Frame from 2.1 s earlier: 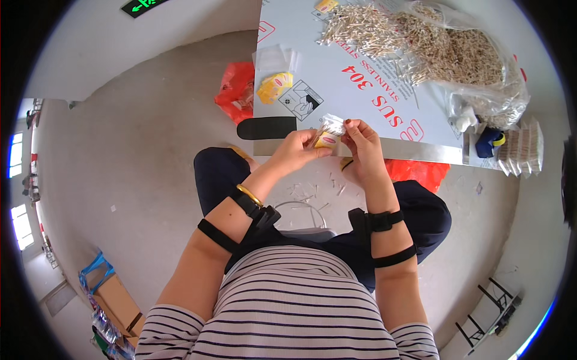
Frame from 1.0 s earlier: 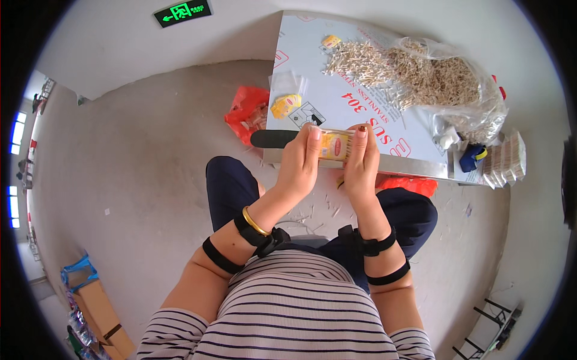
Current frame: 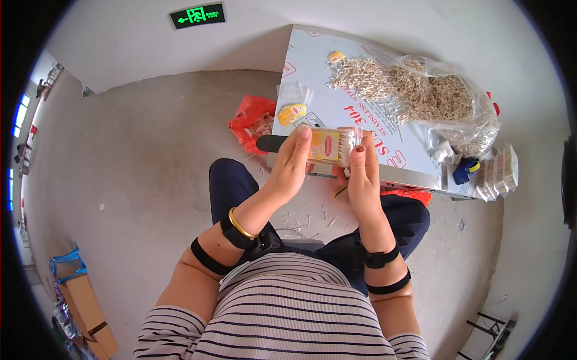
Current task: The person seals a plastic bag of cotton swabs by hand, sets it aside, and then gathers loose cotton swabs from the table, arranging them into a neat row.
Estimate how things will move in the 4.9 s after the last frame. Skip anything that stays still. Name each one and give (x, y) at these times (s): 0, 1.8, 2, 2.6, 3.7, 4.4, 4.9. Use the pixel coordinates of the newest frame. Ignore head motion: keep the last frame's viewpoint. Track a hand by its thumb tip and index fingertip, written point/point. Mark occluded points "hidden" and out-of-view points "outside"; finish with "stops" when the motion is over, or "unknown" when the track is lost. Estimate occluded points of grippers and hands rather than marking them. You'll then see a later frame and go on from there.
clear bag of cotton swabs with yellow label: (330, 146) (319, 157) (319, 157) (319, 158) (316, 161) stops
left hand: (304, 129)/(321, 135) (313, 154)/(312, 151) (314, 152)/(312, 150) (315, 156)/(312, 155) (313, 159)/(311, 158) stops
right hand: (351, 142)/(341, 139) (327, 155)/(326, 154) (327, 154)/(327, 154) (326, 157)/(327, 158) (322, 159)/(323, 159) (321, 165)/(321, 163) (326, 162)/(326, 159)

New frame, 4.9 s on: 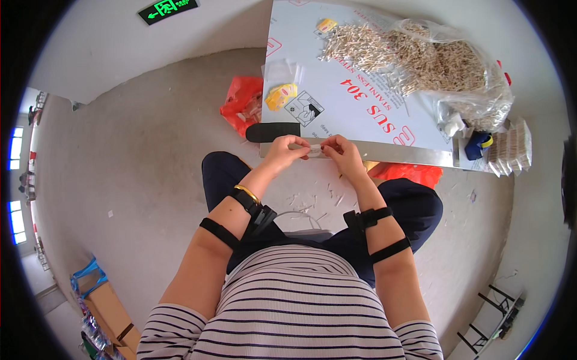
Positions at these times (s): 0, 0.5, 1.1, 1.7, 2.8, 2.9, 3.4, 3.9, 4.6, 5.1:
clear bag of cotton swabs with yellow label: (316, 150) (315, 150) (317, 154) (314, 152) (309, 155) (310, 154) (321, 149) (350, 188) (363, 196) (376, 214)
left hand: (308, 150)/(307, 149) (308, 147)/(307, 147) (313, 151)/(312, 149) (308, 150)/(304, 149) (309, 154)/(300, 152) (310, 155)/(302, 152) (324, 157)/(323, 140) (342, 207)/(334, 190) (337, 217)/(332, 181) (334, 232)/(356, 217)
right hand: (323, 149)/(324, 145) (323, 149)/(323, 147) (325, 149)/(322, 148) (322, 150)/(322, 149) (315, 153)/(318, 153) (315, 152)/(318, 152) (338, 147)/(339, 147) (385, 192)/(385, 184) (381, 211)/(387, 187) (374, 218)/(392, 187)

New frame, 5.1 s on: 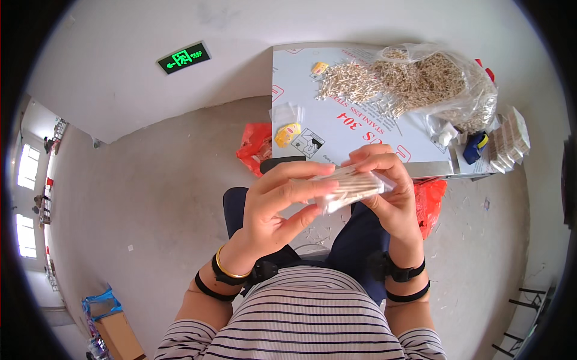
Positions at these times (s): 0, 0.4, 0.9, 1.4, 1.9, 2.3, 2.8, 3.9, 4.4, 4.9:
clear bag of cotton swabs with yellow label: (350, 188) (346, 190) (333, 179) (332, 182) (332, 180) (323, 176) (325, 176) (325, 168) (325, 177) (327, 184)
left hand: (321, 207)/(328, 184) (306, 218)/(320, 146) (312, 192)/(313, 149) (314, 196)/(317, 153) (302, 187)/(317, 154) (295, 159)/(305, 171) (292, 165)/(306, 174) (289, 156)/(306, 150) (302, 172)/(310, 153) (307, 203)/(317, 157)
right hand: (353, 196)/(359, 167) (357, 191)/(366, 175) (388, 176)/(385, 150) (358, 197)/(361, 150) (358, 196)/(363, 154) (333, 207)/(349, 144) (338, 195)/(350, 145) (353, 185)/(351, 134) (357, 187)/(348, 144) (358, 195)/(345, 155)

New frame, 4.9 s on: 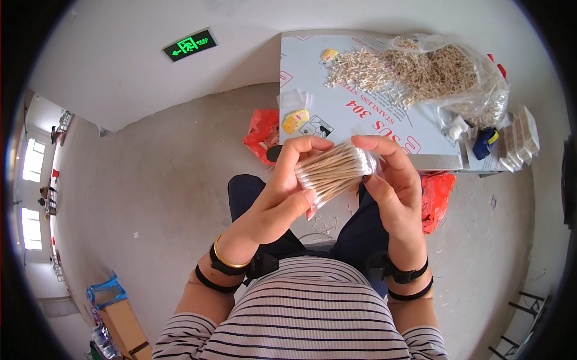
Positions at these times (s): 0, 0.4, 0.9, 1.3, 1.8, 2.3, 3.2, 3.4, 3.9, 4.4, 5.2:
clear bag of cotton swabs with yellow label: (335, 173) (338, 175) (333, 198) (341, 189) (334, 184) (331, 182) (329, 172) (329, 172) (336, 176) stops
left hand: (314, 192)/(325, 143) (324, 196)/(327, 160) (318, 197)/(336, 175) (329, 213)/(329, 191) (330, 206)/(328, 193) (329, 198)/(334, 178) (323, 176)/(315, 172) (336, 190)/(322, 169) (329, 188)/(326, 168) (325, 188)/(328, 167) (335, 197)/(332, 165)
right hand: (368, 185)/(356, 142) (359, 196)/(362, 140) (341, 210)/(341, 176) (341, 205)/(339, 169) (338, 189)/(336, 167) (347, 177)/(335, 159) (339, 176)/(338, 155) (342, 176)/(339, 155) (346, 180)/(344, 154) (353, 177)/(344, 154) (349, 175)/(346, 156)

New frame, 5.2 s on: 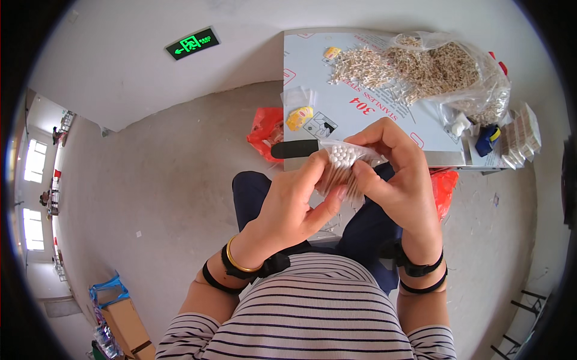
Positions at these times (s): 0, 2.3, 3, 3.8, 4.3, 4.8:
clear bag of cotton swabs with yellow label: (344, 168) (313, 153) (308, 171) (299, 273) (301, 224) (284, 206)
left hand: (343, 189)/(340, 157) (287, 150)/(299, 136) (263, 164)/(298, 153) (248, 279)/(282, 237) (261, 219)/(290, 192) (272, 211)/(267, 153)
right hand: (357, 166)/(354, 147) (339, 136)/(328, 134) (337, 164)/(329, 140) (336, 276)/(326, 240) (350, 253)/(354, 255) (319, 251)/(341, 215)

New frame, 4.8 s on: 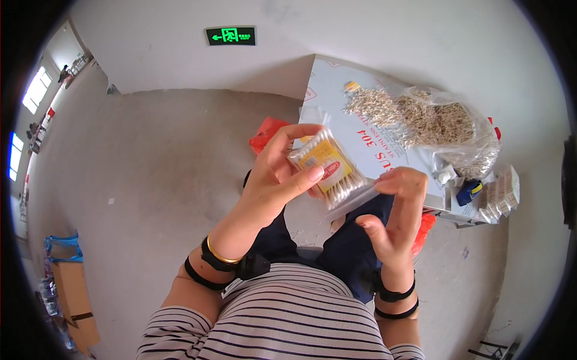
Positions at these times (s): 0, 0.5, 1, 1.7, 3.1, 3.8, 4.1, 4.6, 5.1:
clear bag of cotton swabs with yellow label: (330, 171) (320, 143) (342, 142) (341, 141) (320, 138) (314, 132) (317, 133) (320, 135) (324, 139)
left hand: (323, 170)/(323, 131) (311, 150)/(309, 129) (300, 135)/(312, 130) (330, 159)/(321, 145) (307, 134)/(306, 129) (296, 133)/(298, 121) (292, 133)/(298, 121) (293, 139)/(296, 129) (295, 145)/(307, 146)
right hand: (349, 215)/(374, 185) (347, 165)/(348, 159) (366, 136)/(360, 135) (355, 137)/(350, 135) (350, 139)/(346, 138) (348, 142)/(346, 145) (353, 139)/(348, 145) (362, 135)/(358, 143) (368, 130)/(360, 138)

